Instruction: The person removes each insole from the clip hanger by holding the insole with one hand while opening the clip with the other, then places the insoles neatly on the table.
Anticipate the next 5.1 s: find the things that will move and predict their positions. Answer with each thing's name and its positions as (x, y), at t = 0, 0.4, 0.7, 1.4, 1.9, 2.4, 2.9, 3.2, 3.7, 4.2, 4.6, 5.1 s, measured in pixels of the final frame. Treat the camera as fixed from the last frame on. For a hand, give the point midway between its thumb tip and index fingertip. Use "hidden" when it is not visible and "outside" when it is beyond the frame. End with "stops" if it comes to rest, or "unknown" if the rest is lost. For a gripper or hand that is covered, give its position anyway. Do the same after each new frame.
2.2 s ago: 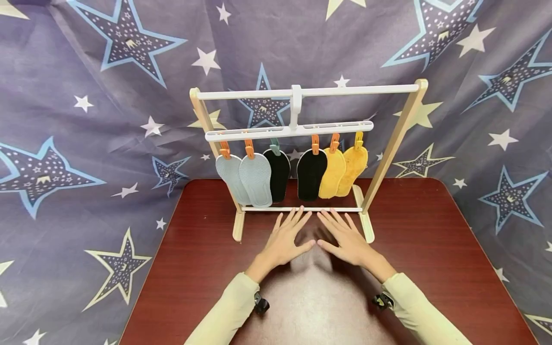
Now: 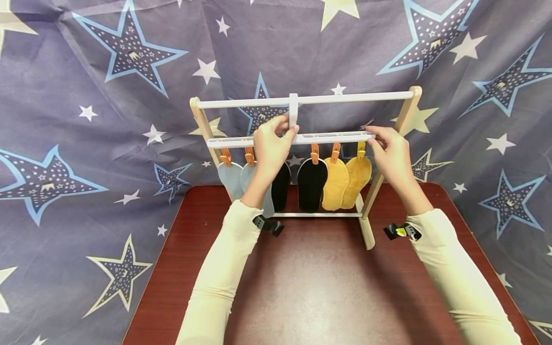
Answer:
left hand: (287, 123) (289, 123) (289, 123) (293, 122) (286, 120) (300, 132) (344, 154) (350, 156) (353, 151) (356, 152) (357, 152) (360, 151)
right hand: (360, 133) (365, 131) (365, 133) (366, 134) (368, 134) (363, 152) (359, 169) (357, 177) (355, 188) (357, 190) (357, 190) (361, 187)

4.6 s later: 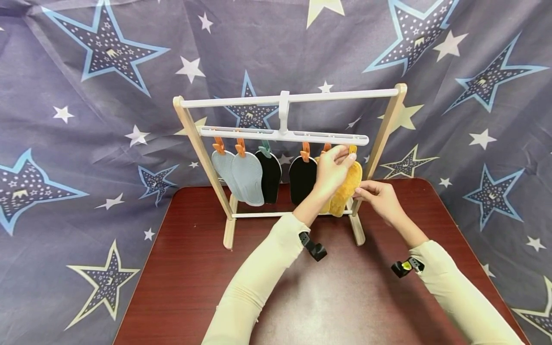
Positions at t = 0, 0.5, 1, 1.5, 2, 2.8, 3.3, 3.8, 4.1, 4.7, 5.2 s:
right hand: (346, 187) (350, 185) (355, 182) stops

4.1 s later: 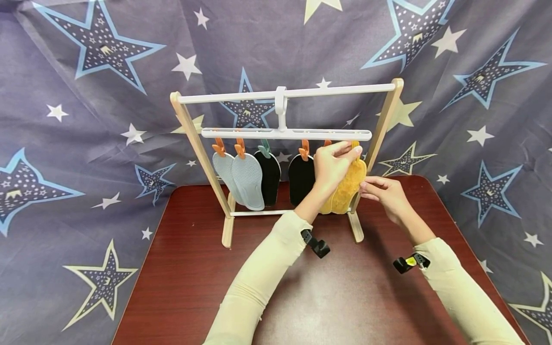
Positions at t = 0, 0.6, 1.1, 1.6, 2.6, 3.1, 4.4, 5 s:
yellow insole: (349, 185) (350, 185) (353, 186) (353, 187) (360, 187) (372, 186) (382, 200) (380, 215)
right hand: (353, 182) (353, 181) (356, 180) (357, 180) (367, 182) (379, 181) (386, 191) (382, 204)

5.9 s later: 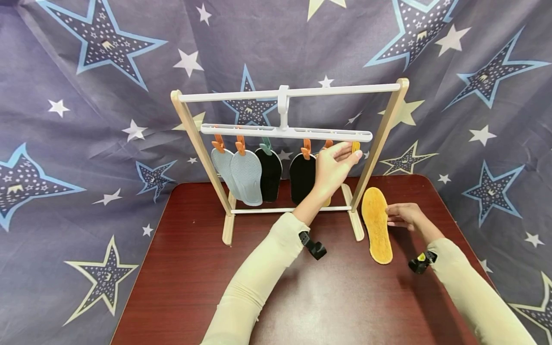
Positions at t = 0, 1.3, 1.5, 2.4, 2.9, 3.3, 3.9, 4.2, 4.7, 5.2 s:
yellow insole: (328, 202) (328, 202) (328, 202) (328, 202) (328, 202) (328, 202) (328, 202) (328, 202) (328, 202) (335, 182)
left hand: (350, 148) (349, 148) (349, 148) (351, 147) (350, 146) (349, 146) (331, 144) (317, 142) stops
right hand: (374, 210) (374, 216) (374, 217) (375, 217) (375, 216) (375, 215) (375, 203) (371, 189) (349, 174) (334, 172)

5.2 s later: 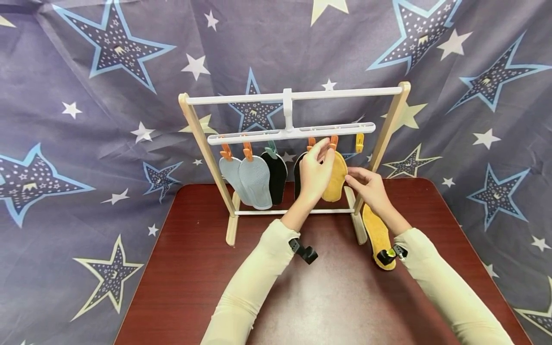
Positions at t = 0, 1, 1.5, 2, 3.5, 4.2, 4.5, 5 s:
yellow insole: (336, 177) (339, 183) (339, 187) (337, 187) (331, 187) stops
right hand: (337, 174) (343, 180) (345, 182) (342, 183) (337, 184) stops

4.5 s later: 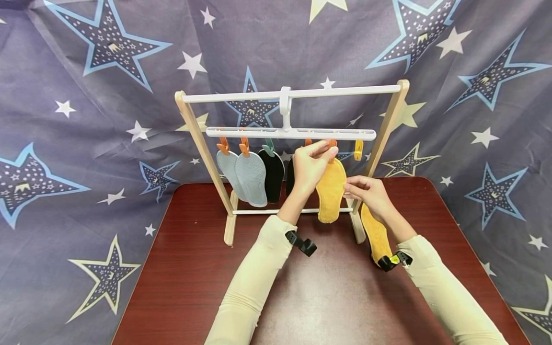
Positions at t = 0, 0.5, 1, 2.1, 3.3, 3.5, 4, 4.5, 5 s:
yellow insole: (331, 190) (331, 190) (331, 190) (331, 191) (333, 191) (336, 192) (345, 192) (360, 190) (372, 187)
right hand: (336, 184) (336, 184) (336, 183) (337, 184) (338, 185) (340, 186) (351, 187) (366, 185) (376, 182)

